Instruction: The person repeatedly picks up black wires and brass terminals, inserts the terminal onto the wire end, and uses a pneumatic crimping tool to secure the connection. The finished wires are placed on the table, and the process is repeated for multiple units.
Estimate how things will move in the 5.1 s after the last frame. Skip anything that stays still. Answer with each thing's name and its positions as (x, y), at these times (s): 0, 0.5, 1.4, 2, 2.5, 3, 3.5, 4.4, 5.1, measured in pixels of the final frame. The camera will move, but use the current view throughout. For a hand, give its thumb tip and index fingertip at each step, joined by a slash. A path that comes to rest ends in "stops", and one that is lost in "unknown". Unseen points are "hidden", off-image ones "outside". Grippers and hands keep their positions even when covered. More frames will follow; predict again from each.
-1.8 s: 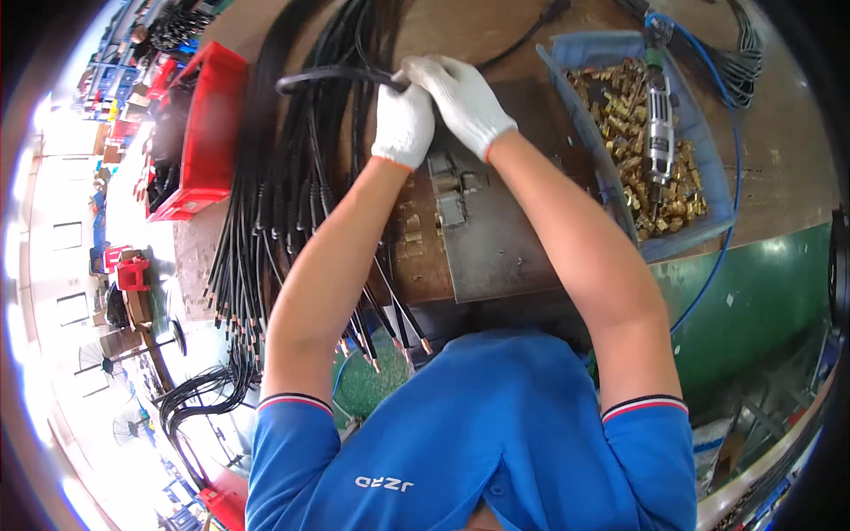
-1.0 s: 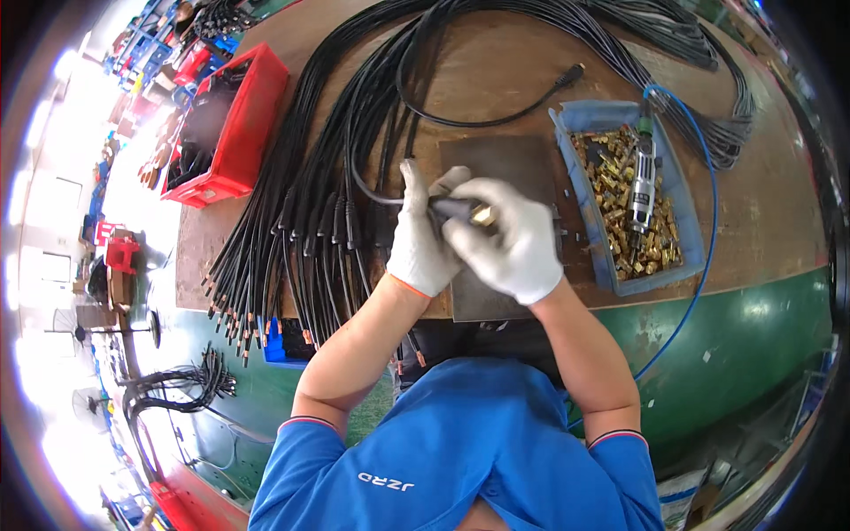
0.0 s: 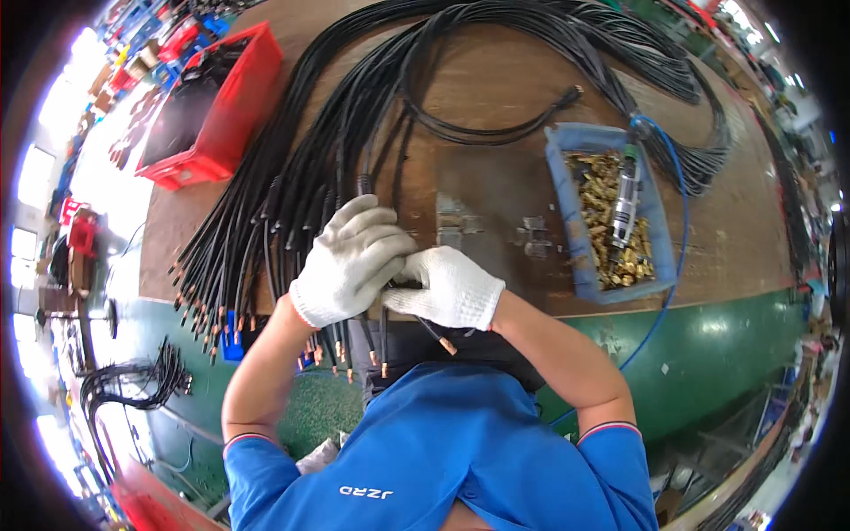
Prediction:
pneumatic screwdriver with blue hose: (626, 196) (626, 196) (626, 196) (626, 196) (626, 196) (626, 196) (626, 196) (626, 196) (618, 178)
black cable with plug sleeve: (365, 189) (315, 184) (322, 197) (323, 195) (321, 194) (322, 194) (319, 193) stops
brass terminal: hidden hidden hidden (570, 198) (476, 211) (475, 215) (455, 225) (447, 224) (454, 223)
left hand: (400, 265)/(409, 242) (358, 253)/(366, 233) (424, 251)/(442, 235) (433, 246)/(455, 226) (428, 230)/(452, 201) (431, 232)/(453, 203) (434, 235)/(436, 219) (422, 233)/(429, 221) (422, 235)/(430, 223)
right hand: (388, 299)/(401, 292) (430, 268)/(448, 264) (591, 198)/(587, 192) (585, 192)/(568, 172) (498, 214)/(489, 184) (494, 218)/(483, 190) (468, 228)/(463, 214) (459, 225)/(458, 215) (588, 184)/(608, 163)

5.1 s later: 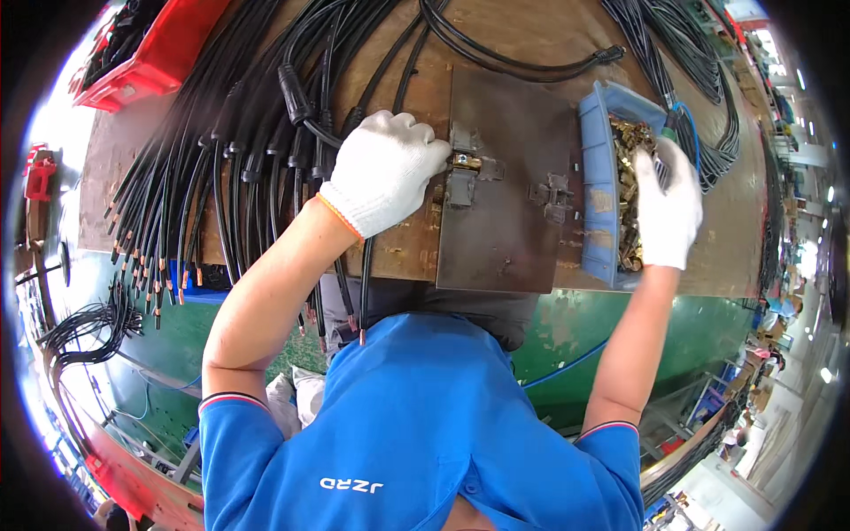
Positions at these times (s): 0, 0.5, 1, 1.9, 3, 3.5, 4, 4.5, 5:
pneumatic screwdriver with blue hose: (663, 166) (700, 187) (605, 116) (545, 102) (682, 168) (669, 169) stops
black cable with plug sleeve: (294, 94) (296, 92) (294, 93) (294, 92) (295, 90) (286, 89) (292, 85) (307, 97) (356, 129)
brass terminal: (465, 161) (466, 159) (463, 161) (463, 163) (462, 159) (464, 152) (472, 152) (496, 161) (537, 150)
left hand: (422, 169)/(434, 155) (427, 164)/(434, 153) (426, 164)/(432, 152) (420, 165)/(429, 155) (432, 158)/(427, 154) (434, 158)/(433, 146) (439, 158)/(441, 145) (461, 173)/(469, 150) (367, 162)/(394, 79)
right hand: (628, 159)/(651, 144) (697, 174)/(693, 156) (592, 100)/(595, 64) (483, 121)/(482, 93) (691, 138)/(686, 144) (595, 182)/(620, 148) (622, 174)/(632, 144) (504, 169)/(495, 153) (551, 143)/(533, 136)

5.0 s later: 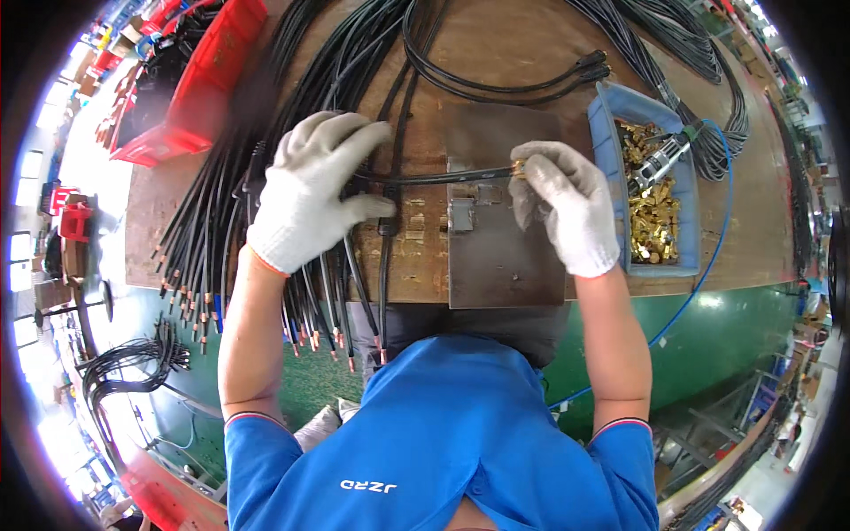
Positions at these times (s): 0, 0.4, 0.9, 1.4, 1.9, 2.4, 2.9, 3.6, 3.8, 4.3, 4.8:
black cable with plug sleeve: (359, 177) (378, 175) (410, 203) (423, 213) (440, 216) (458, 204) (429, 122) (428, 98) (424, 105) (428, 153) (548, 71)
brass terminal: (519, 169) (527, 174) (501, 207) (491, 226) (491, 222) (502, 208) hidden hidden hidden (488, 166) (599, 71)
left hand: (374, 203)/(382, 130) (382, 195)/(386, 156) (435, 232)/(437, 185) (451, 246)/(461, 199) (458, 243)/(469, 201) (445, 222)/(492, 172) (414, 73)/(439, 75) (474, 103)/(493, 100) (475, 97)/(485, 100) (393, 96)/(447, 113) (398, 132)/(470, 154)
right hand: (530, 160)/(514, 157) (539, 176)/(523, 157) (511, 216)/(511, 195) (503, 238)/(505, 216) (512, 227)/(512, 214) (515, 211)/(514, 198) (497, 109)/(468, 113) (473, 88)/(449, 87) (462, 92)/(441, 96) (469, 201)/(485, 146) (573, 87)/(558, 94)

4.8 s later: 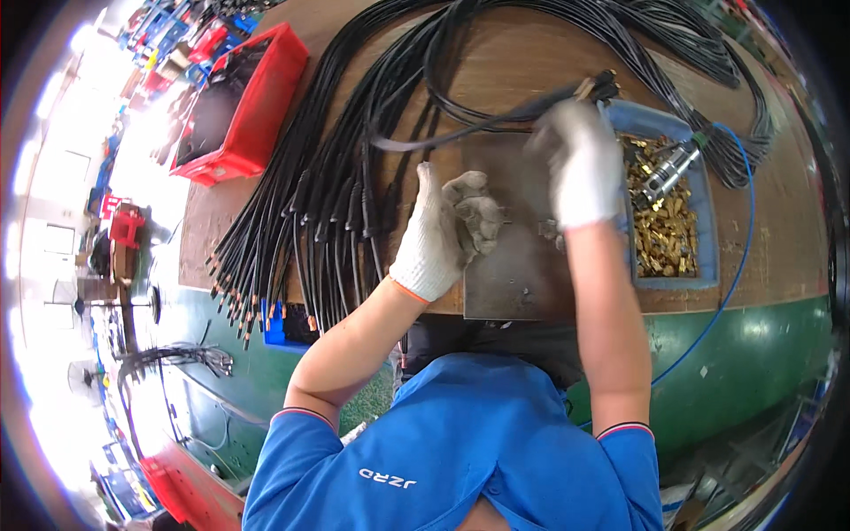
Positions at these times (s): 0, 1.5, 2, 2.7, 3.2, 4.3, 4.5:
black cable with plug sleeve: (558, 97) (576, 65) stops
black cable with plug sleeve: hidden (373, 223) (364, 197) (358, 195) (356, 191) stops
brass terminal: hidden hidden hidden (685, 241) (524, 211) (495, 223) (483, 226)
left hand: (415, 162)/(480, 180) (390, 244)/(398, 224) (442, 252)/(448, 237) (451, 249)/(472, 232) (449, 239)/(478, 213) (459, 237)/(472, 216) (462, 236)/(464, 220)
right hand: (562, 109)/(550, 117) (473, 256)/(481, 247) (604, 222)/(605, 215) (692, 235)/(690, 224) (546, 212)/(535, 199) (507, 216)/(497, 212) (495, 221)/(490, 214)

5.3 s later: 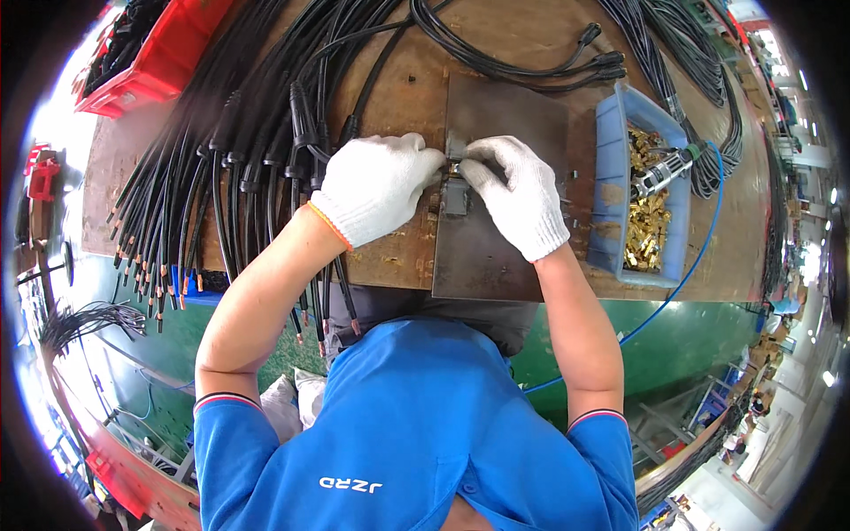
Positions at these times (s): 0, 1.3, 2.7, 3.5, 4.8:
pneumatic screwdriver with blue hose: (667, 170) (742, 190) (541, 110) (698, 163) (669, 194)
brass terminal: (454, 167) (464, 169) (461, 173) (456, 162) (490, 182)
left hand: (423, 177)/(431, 162) (432, 173)/(434, 161) (425, 168)/(431, 162) (423, 163)/(428, 150) (456, 195)/(459, 173)
right hand: (468, 168)/(471, 156) (784, 189)/(772, 179) (489, 108)/(489, 96) (727, 144)/(712, 110) (500, 179)/(484, 167)

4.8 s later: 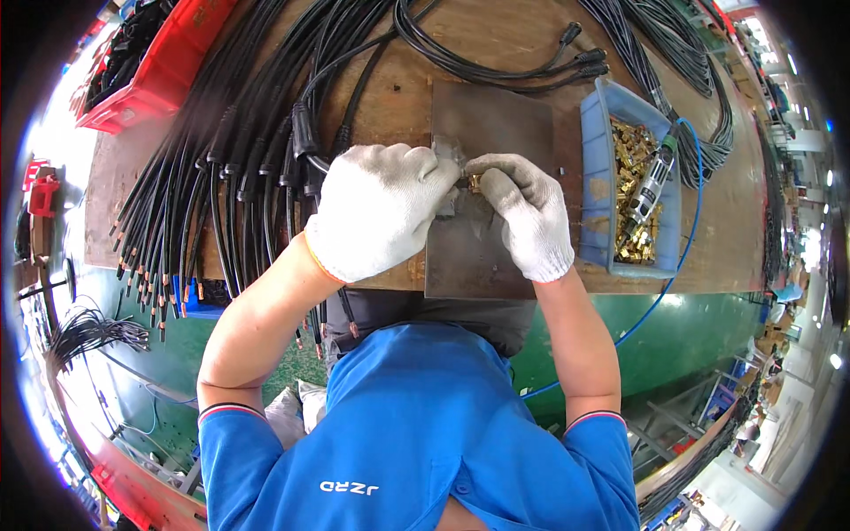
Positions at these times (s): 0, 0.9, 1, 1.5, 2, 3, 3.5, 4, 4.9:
black cable with plug sleeve: (303, 131) (366, 171) (389, 182) (438, 205) (463, 220) (476, 170) (462, 81) (456, 78) (448, 194)
brass terminal: (474, 182) (536, 174) (545, 193) (504, 212) (486, 223) (493, 179) (487, 99) (482, 137) (473, 210)
left hand: (441, 197)/(443, 175) (355, 180)/(370, 140) (378, 194)/(390, 152) (435, 236)/(443, 181) (458, 241)/(472, 196) (446, 195)/(497, 122) outside/(489, 19) (480, 82)/(493, 92) (393, 126)/(458, 144)
right hand: (484, 179)/(468, 168) (550, 175)/(529, 152) (547, 203)/(536, 170) (514, 228)/(516, 205) (506, 236)/(511, 222) (463, 182)/(470, 164) (508, 74)/(491, 74) (482, 67)/(451, 64) (441, 220)/(468, 175)

